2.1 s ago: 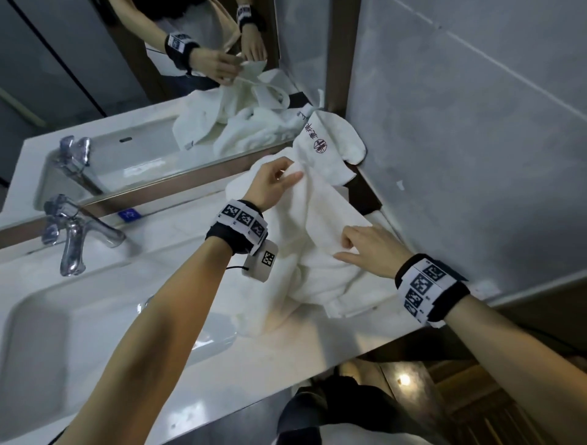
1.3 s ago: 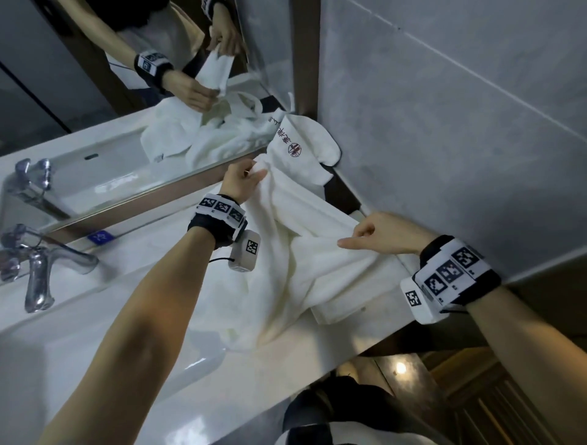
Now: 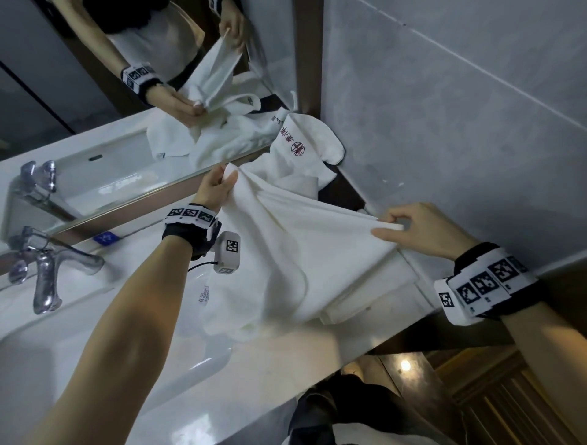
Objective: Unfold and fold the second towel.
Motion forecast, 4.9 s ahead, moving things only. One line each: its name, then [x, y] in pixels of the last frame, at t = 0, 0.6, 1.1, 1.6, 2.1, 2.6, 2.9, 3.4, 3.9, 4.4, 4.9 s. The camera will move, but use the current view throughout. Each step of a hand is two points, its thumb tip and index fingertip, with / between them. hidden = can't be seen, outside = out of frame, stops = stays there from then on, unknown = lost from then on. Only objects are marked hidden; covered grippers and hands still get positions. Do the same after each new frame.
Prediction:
white towel with small label: [293, 252] [292, 256] [282, 263] [290, 255] [302, 228] [297, 224] [294, 240] [293, 247] [289, 246] [299, 254] [286, 236]
left hand: [236, 172]/[238, 177] [250, 186]/[250, 173] [270, 202]/[245, 181] [266, 206]/[260, 204] [268, 191]/[260, 195] [234, 198]/[225, 183] [215, 229]/[206, 215] [200, 237]/[200, 246] [176, 224]/[168, 235] [193, 243]/[199, 255] [175, 224]/[173, 223]
right hand: [377, 234]/[395, 236] [386, 244]/[373, 223] [257, 187]/[264, 178] [276, 176]/[274, 173] [326, 90]/[324, 99] [340, 111]/[340, 117] [330, 132]/[330, 130] [323, 160]/[329, 166] [339, 159]/[336, 165] [316, 169]/[324, 174] [321, 127]/[330, 144]

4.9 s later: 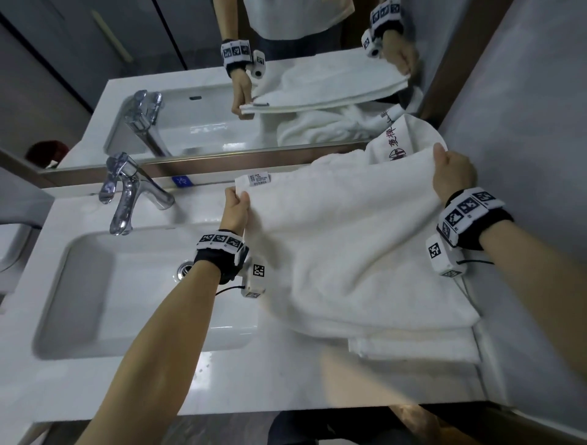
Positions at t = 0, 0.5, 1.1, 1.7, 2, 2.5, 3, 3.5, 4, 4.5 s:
white towel with small label: [349, 248] [355, 251] [353, 254] [348, 254] [350, 262] [358, 261] [358, 263] [359, 272] [359, 275] [344, 235]
left hand: [245, 194]/[244, 193] [253, 206]/[261, 221] [254, 219]/[264, 231] [257, 230]/[257, 237] [262, 254]/[269, 257] [263, 270]/[266, 279] [248, 271]/[248, 280] [258, 324]/[243, 311] [235, 343]/[259, 312] [228, 235]/[233, 232]
right hand: [440, 143]/[439, 164] [418, 176]/[427, 192] [431, 206]/[431, 218] [445, 228]/[448, 230] [436, 266]/[445, 276] [457, 287]/[466, 307] [468, 289]/[474, 288] [481, 340]/[481, 318] [481, 325]/[472, 311] [459, 208]/[467, 208]

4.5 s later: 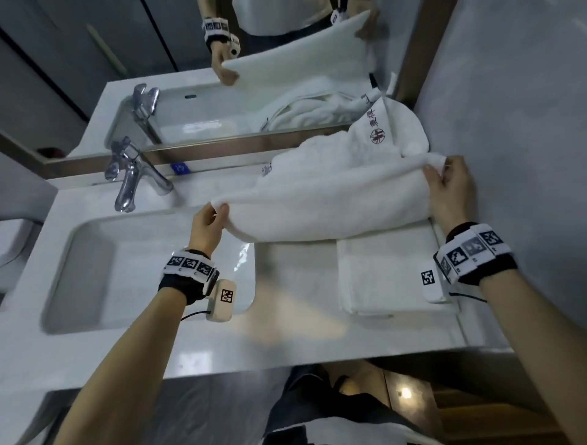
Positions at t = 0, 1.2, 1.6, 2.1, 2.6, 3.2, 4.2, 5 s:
white towel with small label: [330, 200] [332, 190] [327, 190] [328, 192] [330, 187] [327, 222] [332, 270] [335, 266]
left hand: [225, 207]/[230, 206] [265, 167]/[257, 187] [251, 168]/[249, 170] [254, 174]/[248, 169] [250, 193]/[248, 182] [220, 230]/[217, 227] [238, 283]/[231, 272] [252, 277]/[240, 290]
right hand: [429, 168]/[437, 169] [381, 154]/[398, 158] [392, 163]/[399, 150] [384, 168]/[383, 147] [399, 148]/[403, 136] [410, 167]/[416, 153] [431, 272]/[436, 279] [418, 267]/[431, 265]

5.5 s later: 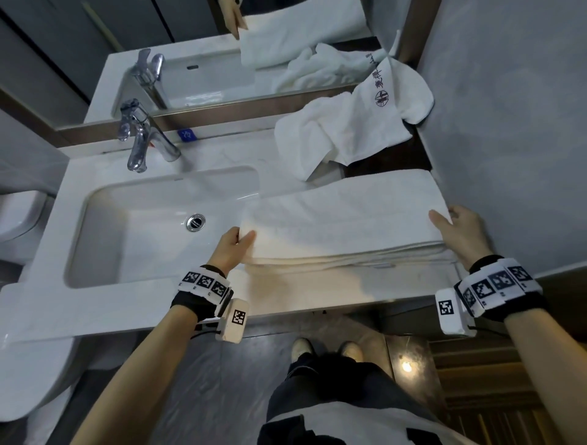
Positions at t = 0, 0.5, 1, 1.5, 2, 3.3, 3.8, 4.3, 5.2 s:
white towel with small label: [341, 220] [339, 222] [339, 221] [341, 219] [338, 216] [281, 226] [284, 228] [304, 214] [403, 209]
left hand: [254, 230]/[249, 239] [307, 219]/[306, 193] [318, 228]/[305, 201] [337, 246]/[327, 199] [339, 264]/[331, 200] [274, 217]/[267, 192] [273, 221]/[251, 201] [269, 200]/[271, 213] [403, 208]/[393, 180]
right hand: [431, 212]/[431, 213] [362, 215]/[366, 187] [361, 218]/[363, 192] [409, 215]/[433, 194] [371, 203]/[370, 180] [292, 212]/[295, 188] [294, 224]/[298, 198] [332, 209]/[344, 178] [416, 203]/[423, 176]

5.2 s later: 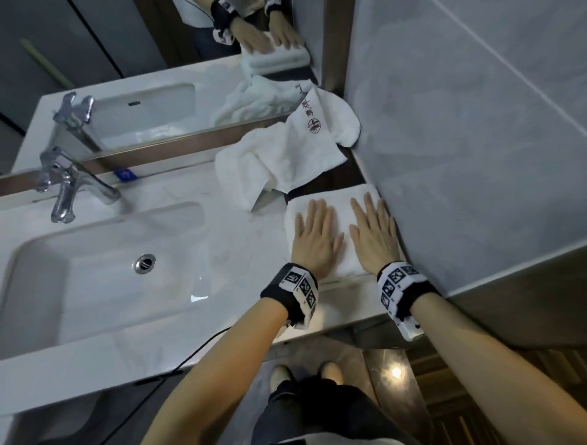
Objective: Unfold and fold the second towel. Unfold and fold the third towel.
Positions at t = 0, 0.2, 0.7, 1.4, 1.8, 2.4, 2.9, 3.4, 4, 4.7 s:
white towel with red logo: [286, 151] [286, 151] [286, 151] [284, 142] [263, 145] [256, 141] [264, 126] [231, 118] [196, 144] [195, 195]
left hand: [339, 233]/[328, 205] [333, 239]/[316, 210] [301, 208]/[294, 185] [254, 181]/[247, 164] [192, 178]/[193, 170] [272, 188]/[275, 163] [261, 158]/[262, 149] [229, 84]/[207, 93] [108, 67]/[95, 78] [118, 154]/[112, 164]
right hand: [353, 226]/[356, 199] [346, 228]/[355, 201] [340, 207]/[347, 190] [330, 165]/[320, 145] [324, 135]/[327, 134] [282, 113]/[292, 118] [282, 135]/[285, 143] [242, 134]/[253, 130] [259, 142]/[273, 148] [257, 192]/[276, 193]

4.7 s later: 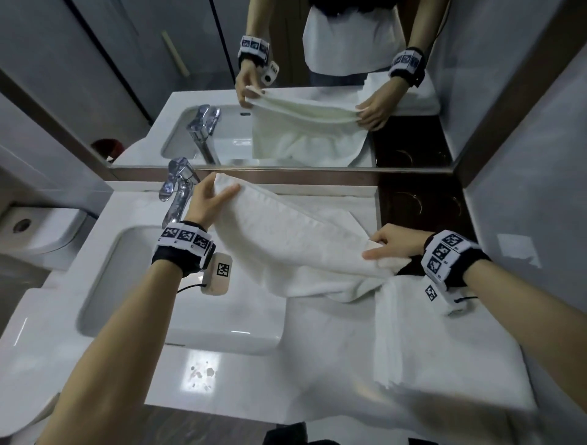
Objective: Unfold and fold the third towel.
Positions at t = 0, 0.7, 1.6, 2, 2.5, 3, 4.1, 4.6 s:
white towel with red logo: [298, 243] [370, 178] [368, 243] [385, 246] [381, 233] [365, 231] [362, 241] [365, 242]
left hand: [239, 186]/[230, 192] [257, 121]/[253, 133] [291, 206]/[288, 197] [363, 215]/[355, 221] [351, 188]/[341, 193] [298, 202]/[292, 203] [285, 220]/[279, 230] [295, 214]/[291, 203]
right hand: [361, 255]/[377, 258] [481, 97]/[486, 111] [433, 210]/[432, 213] [449, 202]/[450, 210] [445, 186]/[441, 193] [445, 182]/[450, 189] [440, 219]/[451, 228] [430, 201]/[442, 212]

